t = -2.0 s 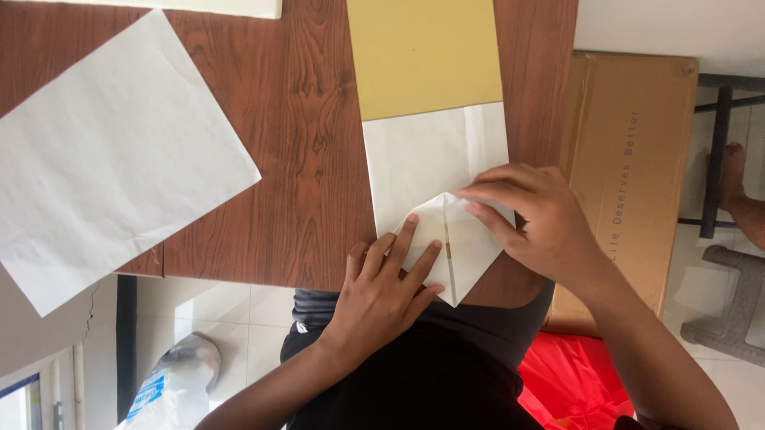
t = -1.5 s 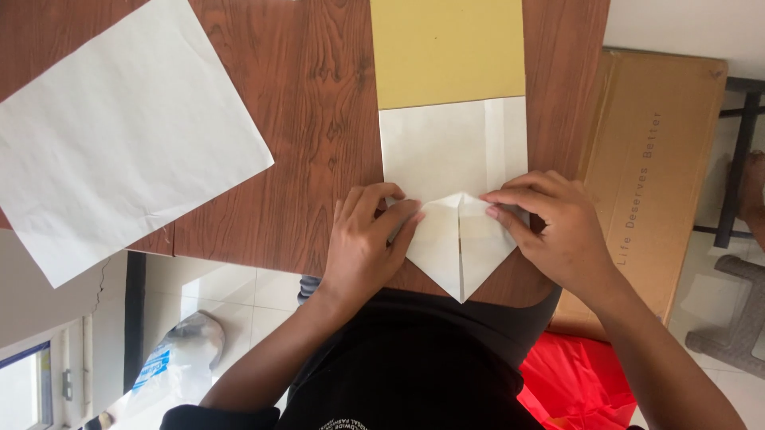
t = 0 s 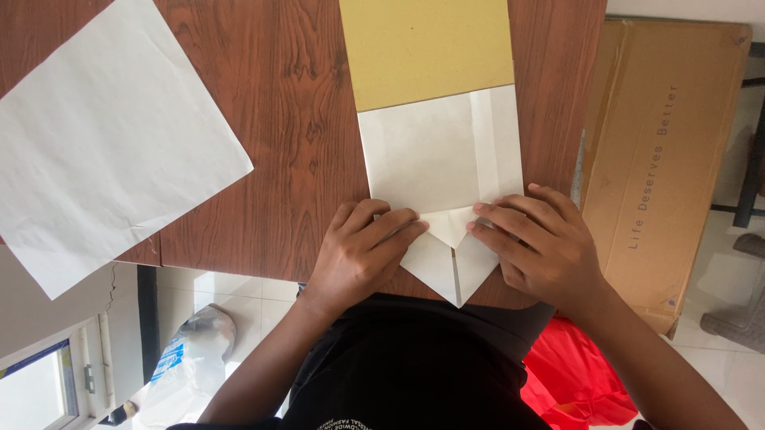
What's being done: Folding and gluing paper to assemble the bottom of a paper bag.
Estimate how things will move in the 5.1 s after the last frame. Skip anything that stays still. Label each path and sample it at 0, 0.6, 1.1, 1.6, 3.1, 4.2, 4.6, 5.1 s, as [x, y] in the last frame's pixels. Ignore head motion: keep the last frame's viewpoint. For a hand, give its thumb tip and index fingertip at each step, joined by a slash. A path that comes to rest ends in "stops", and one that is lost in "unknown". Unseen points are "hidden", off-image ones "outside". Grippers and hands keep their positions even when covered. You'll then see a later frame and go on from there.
left hand: [407, 226]/[420, 227] [410, 227]/[417, 233] [405, 232]/[433, 236] [419, 247]/[429, 233] [433, 263]/[434, 235] [431, 261]/[427, 231] [431, 254]/[431, 238] [441, 247]/[435, 244]
right hand: [500, 226]/[470, 229] [514, 233]/[459, 227] [513, 247]/[455, 244] [460, 256]/[447, 247] [452, 248]/[452, 241] [459, 254]/[451, 255] [466, 249]/[458, 252] [467, 241]/[464, 242]

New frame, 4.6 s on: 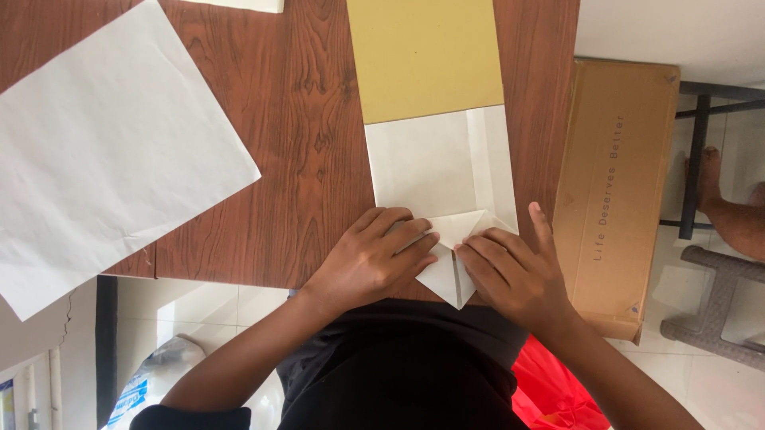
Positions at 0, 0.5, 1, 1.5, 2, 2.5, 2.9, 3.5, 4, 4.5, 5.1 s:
left hand: [435, 252]/[435, 236] [446, 244]/[440, 241] [441, 242]/[440, 239] [436, 219]/[444, 218] [438, 198]/[433, 191] [427, 219]/[424, 211] [419, 223]/[425, 220] [422, 248]/[439, 232] [423, 254]/[441, 241] [443, 243]/[452, 238] [453, 224]/[458, 219]
right hand: [468, 246]/[461, 248] [468, 238]/[467, 238] [468, 235]/[468, 240] [478, 223]/[475, 219] [477, 199]/[474, 191] [485, 203]/[472, 194] [489, 208]/[480, 211] [492, 226]/[485, 223] [472, 233]/[484, 217] [477, 249]/[477, 238] [481, 226]/[476, 226]

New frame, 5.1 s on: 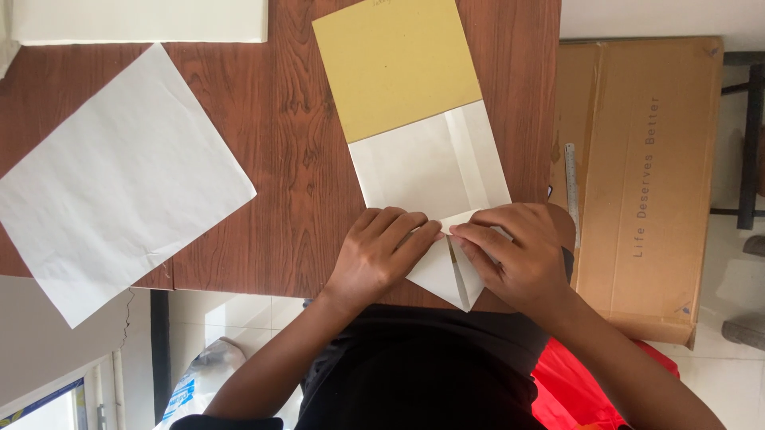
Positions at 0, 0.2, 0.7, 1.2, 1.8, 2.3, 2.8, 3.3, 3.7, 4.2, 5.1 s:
white paper bag with yellow cardboard insert: [428, 170] [429, 167] [425, 161] [427, 181] [423, 182] [421, 182] [419, 181] [419, 181] [419, 183] [418, 183] [424, 180]
left hand: [433, 230]/[437, 226] [429, 213]/[430, 209] [420, 193]/[415, 195] [387, 229]/[394, 220] [383, 235]/[389, 235] [382, 233]/[387, 235] [381, 230]/[382, 237] [381, 236]/[390, 237] [429, 304]/[429, 276] [445, 300]/[426, 258] [397, 285]/[414, 268]
right hand: [461, 231]/[455, 231] [460, 206]/[455, 206] [461, 198]/[456, 194] [452, 233]/[445, 219] [457, 235]/[448, 230] [426, 226]/[417, 222] [420, 248]/[416, 230] [435, 219]/[425, 224] [430, 208]/[424, 213] [433, 233]/[430, 238] [434, 258]/[431, 264]

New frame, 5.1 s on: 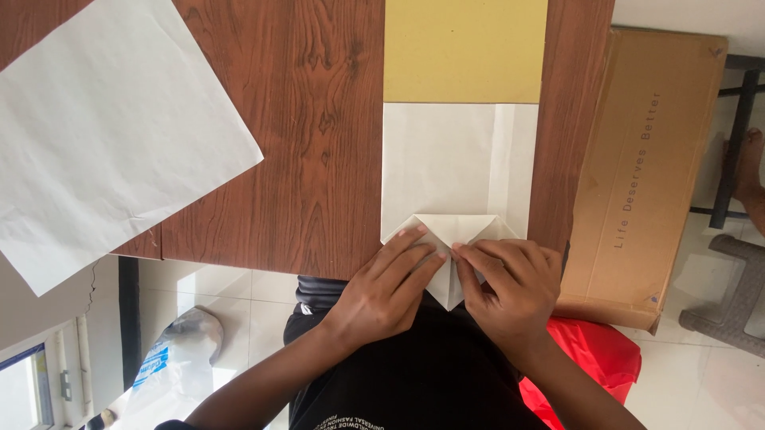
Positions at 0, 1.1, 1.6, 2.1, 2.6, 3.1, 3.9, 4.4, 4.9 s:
left hand: [420, 269]/[442, 252] [417, 267]/[446, 245] [417, 264]/[449, 246] [421, 255]/[446, 232] [420, 255]/[435, 226] [414, 257]/[434, 225] [410, 248]/[416, 220] [401, 242]/[416, 219] [408, 250]/[410, 220]
right hand: [459, 242]/[458, 249] [450, 281]/[450, 252] [470, 274]/[462, 247] [453, 291]/[460, 235] [446, 304]/[458, 238] [447, 302]/[452, 245] [531, 199]/[532, 174] outside outside

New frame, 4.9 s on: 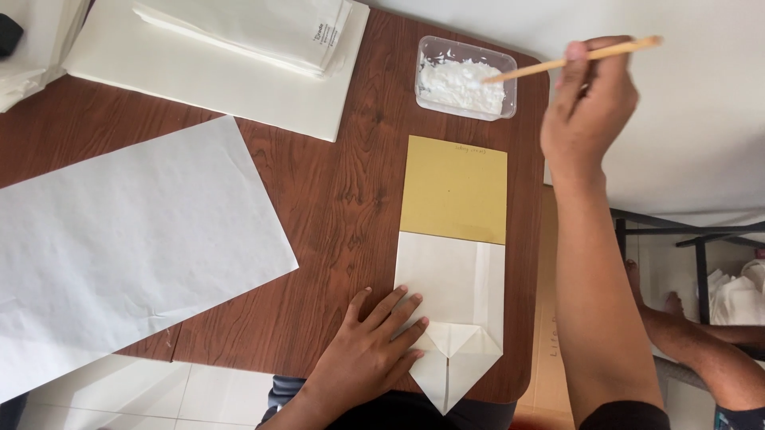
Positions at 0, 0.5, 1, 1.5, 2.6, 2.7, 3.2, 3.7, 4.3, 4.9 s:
long wooden glue brush: [567, 61] [608, 108] [611, 387] outside outside outside outside outside outside outside
right hand: [590, 46]/[580, 55] [678, 105]/[646, 105] outside/[660, 408] outside outside outside outside outside outside outside

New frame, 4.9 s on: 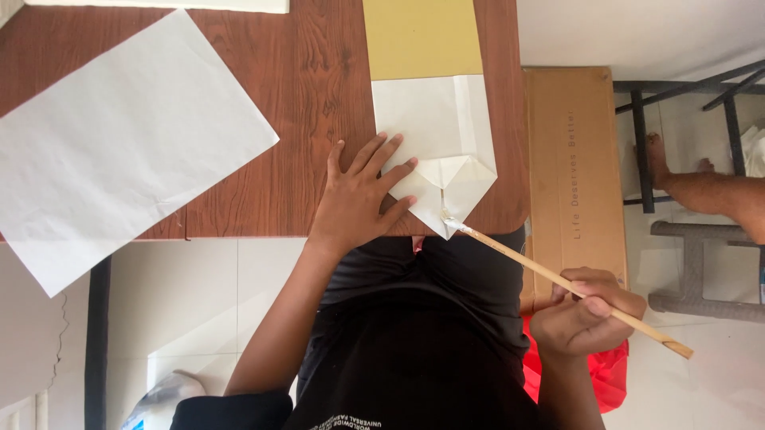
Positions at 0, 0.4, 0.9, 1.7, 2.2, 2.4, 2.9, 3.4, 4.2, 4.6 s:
long wooden glue brush: [567, 284] [569, 288] [577, 294] outside outside outside hidden hidden hidden hidden
left hand: [415, 195]/[414, 162] [415, 193]/[415, 161] [418, 191]/[416, 161] [415, 187]/[408, 156] [414, 183]/[403, 153] [414, 182]/[405, 152] [420, 180]/[408, 155] [424, 183]/[413, 157] [437, 212]/[438, 176] [435, 195]/[434, 175]
right hand: [606, 301]/[590, 286] [614, 310]/[596, 292] [619, 312]/[598, 297] outside outside outside [466, 222]/[472, 229] [471, 224]/[461, 226] [468, 220]/[470, 224] [472, 211]/[466, 211]

